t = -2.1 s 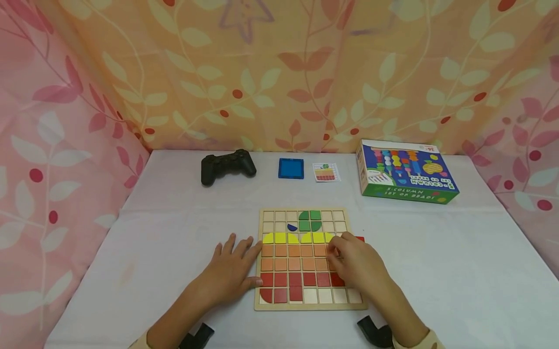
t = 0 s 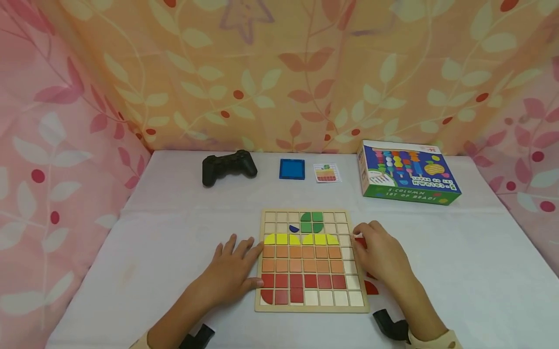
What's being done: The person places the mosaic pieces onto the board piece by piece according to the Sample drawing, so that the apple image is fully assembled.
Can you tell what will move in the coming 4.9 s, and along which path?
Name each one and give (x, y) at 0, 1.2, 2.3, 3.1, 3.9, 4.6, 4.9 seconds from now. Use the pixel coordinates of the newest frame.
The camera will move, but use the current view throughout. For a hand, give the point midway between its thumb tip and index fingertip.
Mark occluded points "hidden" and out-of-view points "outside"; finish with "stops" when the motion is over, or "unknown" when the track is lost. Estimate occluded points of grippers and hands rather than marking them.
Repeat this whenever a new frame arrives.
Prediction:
red square mosaic tile: (361, 242) (311, 280) (310, 297) stops
red quarter-circle mosaic tile: (371, 288) (371, 288) (371, 288) (369, 284) (325, 285) (318, 295) (325, 293)
right hand: (353, 243) (312, 281) (305, 307) (365, 285) (324, 289) (315, 295) (322, 294)

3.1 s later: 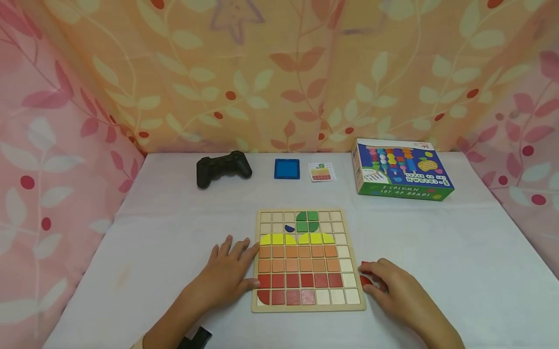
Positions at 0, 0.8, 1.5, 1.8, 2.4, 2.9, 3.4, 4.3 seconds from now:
red quarter-circle mosaic tile: (365, 282) (321, 284) (315, 294) (322, 292) (322, 298) stops
red square mosaic tile: (364, 266) (364, 266) (364, 266) (364, 266) (364, 266) (379, 271) (336, 297) (336, 300)
right hand: (361, 283) (321, 288) (311, 294) (318, 293) (332, 298) (372, 276) (334, 298) unknown

